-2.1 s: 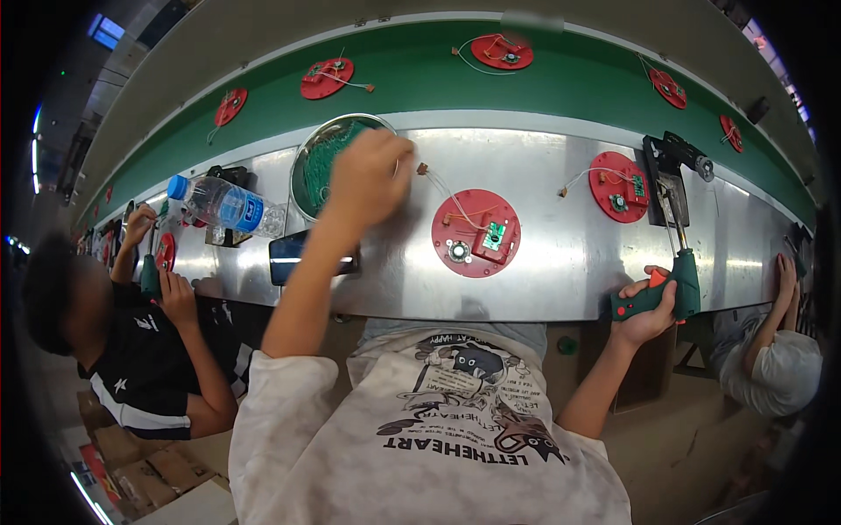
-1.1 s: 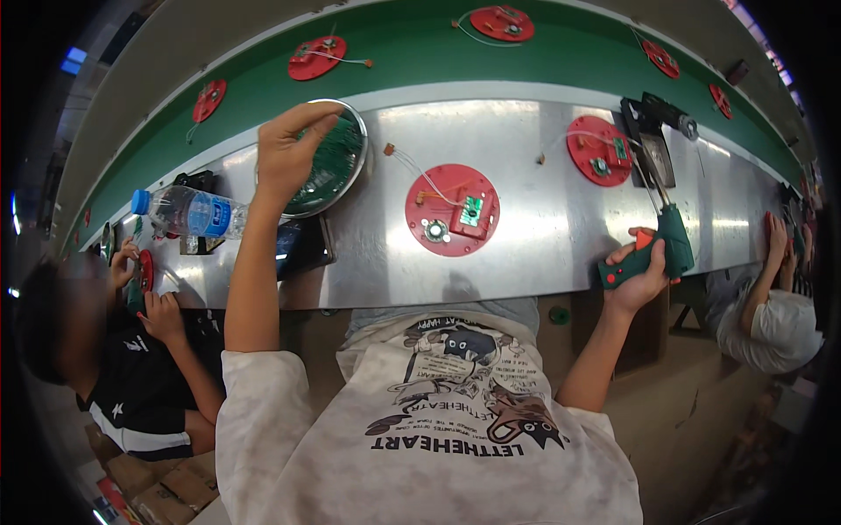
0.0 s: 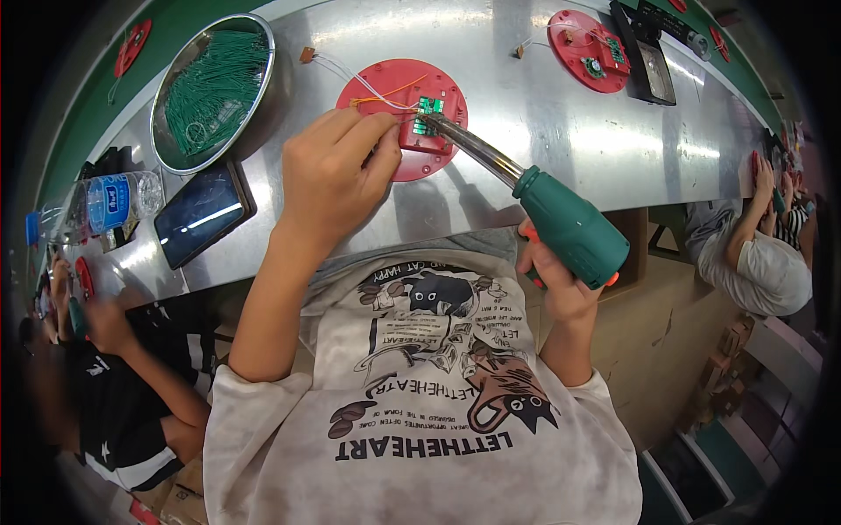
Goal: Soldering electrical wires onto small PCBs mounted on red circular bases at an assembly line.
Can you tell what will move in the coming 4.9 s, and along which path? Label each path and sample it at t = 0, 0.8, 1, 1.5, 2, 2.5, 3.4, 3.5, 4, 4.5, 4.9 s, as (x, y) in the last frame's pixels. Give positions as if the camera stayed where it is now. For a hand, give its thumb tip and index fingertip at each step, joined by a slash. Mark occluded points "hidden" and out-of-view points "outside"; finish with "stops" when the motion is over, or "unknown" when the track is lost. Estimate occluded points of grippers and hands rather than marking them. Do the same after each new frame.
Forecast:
green soldering gun: (565, 223) (584, 221) (586, 221) (581, 229) (575, 230) (565, 225) (622, 217) (628, 210) (671, 178) (676, 188) (678, 194)
red round base with circuit board: (402, 118) (402, 118) (402, 118) (402, 118) (402, 118) (402, 118) (402, 118) (402, 118) (431, 107) outside outside
left hand: (390, 133)/(390, 125) (389, 131)/(389, 126) (389, 132)/(388, 124) (377, 121)/(384, 104) (390, 132)/(396, 119) (390, 133)/(399, 118) (390, 136)/(399, 120) (389, 132)/(398, 117) (417, 165)/(419, 104) outside outside
right hand: (534, 251)/(536, 215) (556, 247)/(553, 197) (559, 246)/(554, 199) (547, 254)/(550, 204) (542, 257)/(547, 212) (537, 253)/(540, 209) (596, 233)/(586, 192) (602, 224)/(595, 181) (657, 184)/(650, 156) (666, 186)/(653, 166) (670, 191)/(658, 169)

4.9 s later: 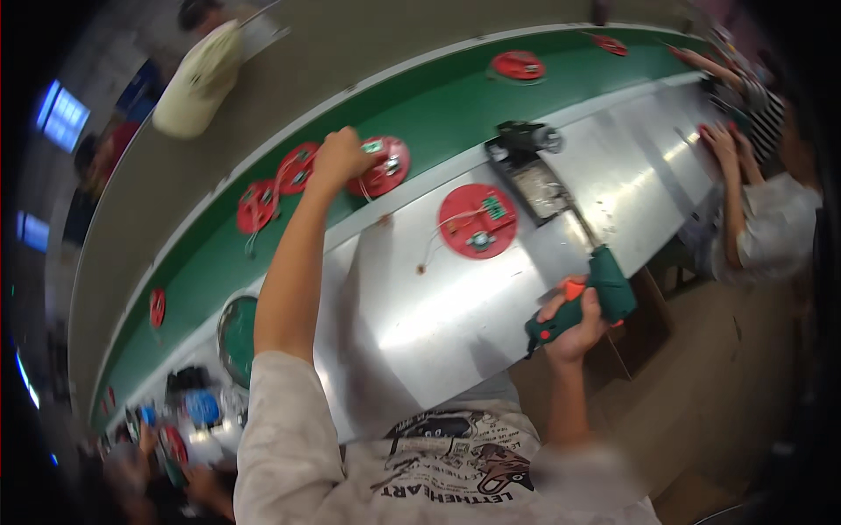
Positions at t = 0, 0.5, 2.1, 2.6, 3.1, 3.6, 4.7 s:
green soldering gun: (605, 286) (610, 273) (486, 357) (482, 359) (481, 349) (497, 347) (485, 354)
red round base with circuit board: (380, 165) (363, 333) (355, 335) stops
left hand: (369, 160)/(353, 149) (328, 345)/(325, 326) (345, 348)/(343, 344) (352, 345)/(349, 341) stops
right hand: (594, 291)/(578, 277) (604, 277)/(578, 271) (468, 385)/(472, 364) (468, 383)/(461, 356) (469, 375)/(463, 347) (479, 374)/(475, 346) (472, 383)/(464, 357)

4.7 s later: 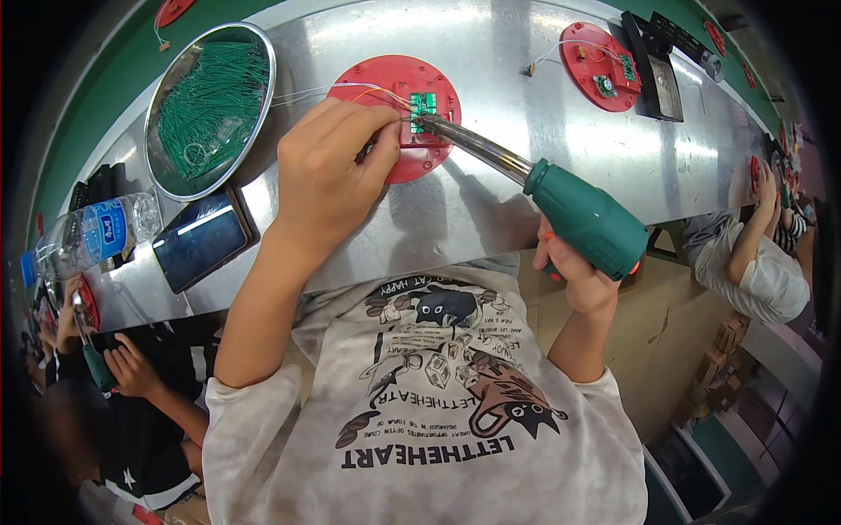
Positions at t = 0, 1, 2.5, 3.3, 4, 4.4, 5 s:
green soldering gun: (581, 214) (683, 206) (688, 198) (689, 193) (689, 195) (687, 195) (594, 227)
red round base with circuit board: (396, 118) outside hidden hidden hidden hidden hidden
red round base with circuit board: hidden outside (410, 141) (409, 132) stops
left hand: (391, 127)/(393, 117) (417, 13)/outside (378, 107)/(412, 74) (249, 81)/(252, 72) (256, 83)/(257, 73) (234, 59)/(235, 50) (399, 138)/(399, 130)
right hand: (550, 244)/(546, 206) (675, 216)/(652, 189) (685, 198)/(663, 177) (686, 198)/(662, 177) (683, 199)/(662, 176) (683, 198)/(661, 177) (564, 255)/(563, 207)

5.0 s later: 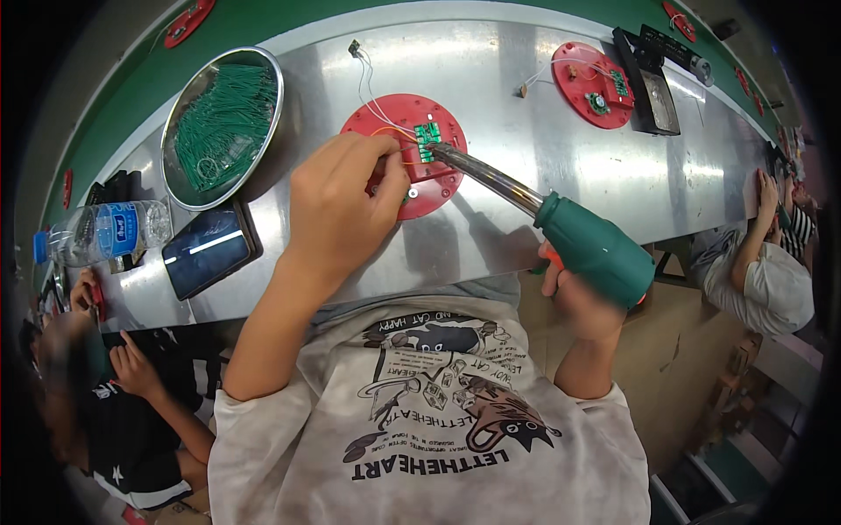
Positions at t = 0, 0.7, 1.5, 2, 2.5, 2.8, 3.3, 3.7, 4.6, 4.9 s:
green soldering gun: (590, 245) (584, 243) (617, 234) (605, 246) (580, 247) (583, 244) (628, 234) (680, 229) (683, 240) (687, 244)
red round base with circuit board: (403, 155) (403, 155) (403, 155) (403, 155) (403, 155) (403, 155) (403, 155) (423, 153) outside outside
red round base with circuit board: outside outside outside outside outside outside outside outside outside (596, 57)
left hand: (392, 160)/(391, 153) (398, 161)/(397, 154) (399, 161)/(398, 155) (392, 157)/(393, 147) (399, 165)/(403, 155) (399, 166)/(401, 156) (398, 164)/(399, 157) (413, 176)/(430, 99) outside (557, 31)/(551, 16)
right hand: (560, 276)/(558, 226) (553, 273)/(554, 228) (589, 264)/(574, 221) (581, 271)/(569, 226) (551, 270)/(550, 229) (554, 271)/(553, 231) (599, 256)/(585, 220) (661, 235)/(645, 205) (676, 237)/(653, 212) (679, 240)/(664, 215)

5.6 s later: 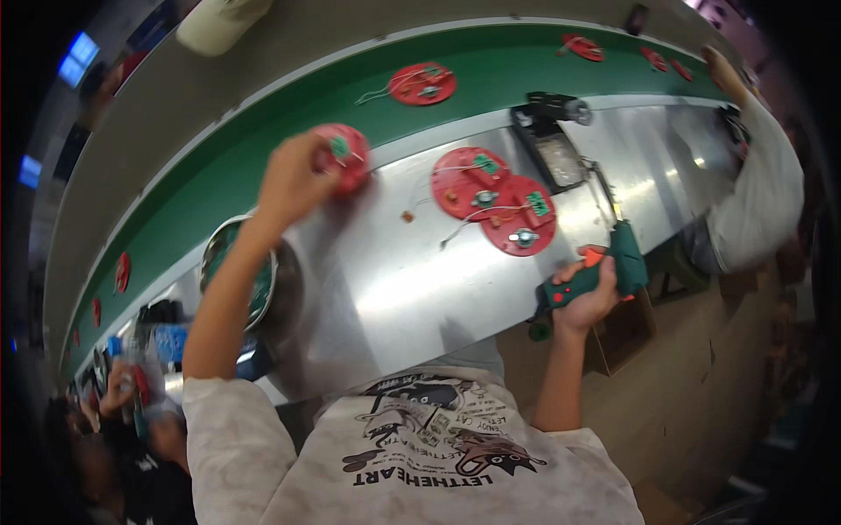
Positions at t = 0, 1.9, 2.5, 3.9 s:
green soldering gun: (622, 260) (500, 305) (496, 301) (506, 307)
red round base with circuit board: (336, 159) (363, 269) stops
left hand: (337, 170)/(333, 146) (360, 283)/(357, 273) (359, 279)/(357, 272) (340, 279)/(335, 269)
right hand: (617, 259)/(595, 249) (481, 334)/(481, 309) (477, 329)/(471, 304) (484, 333)/(479, 305)

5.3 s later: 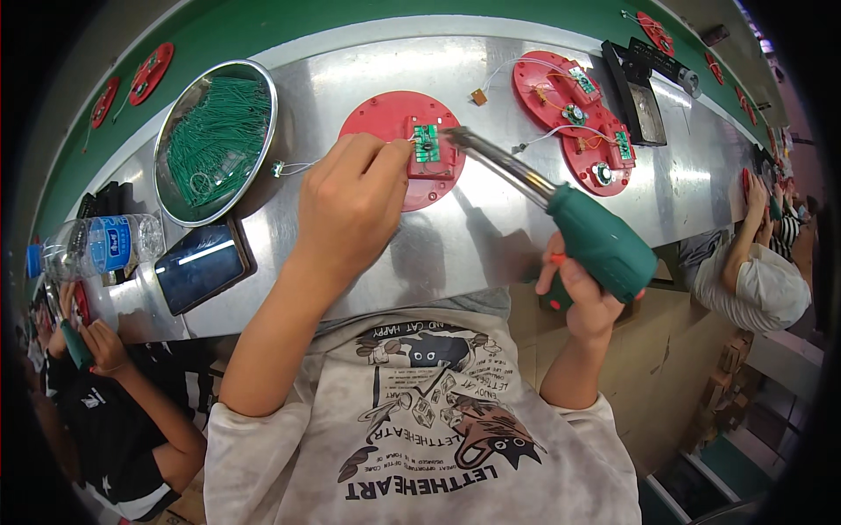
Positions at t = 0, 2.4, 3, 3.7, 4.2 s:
green soldering gun: (598, 239) (680, 215) (675, 229) (560, 259) (596, 262)
left hand: (395, 165)/(404, 150) (235, 105)/(235, 93) (286, 131)/(295, 105) (394, 178)/(402, 166) (391, 189)/(402, 170)
right hand: (557, 265)/(551, 225) (677, 215)/(658, 197) (664, 236)/(640, 203) (525, 287)/(530, 260) (562, 286)/(559, 240)

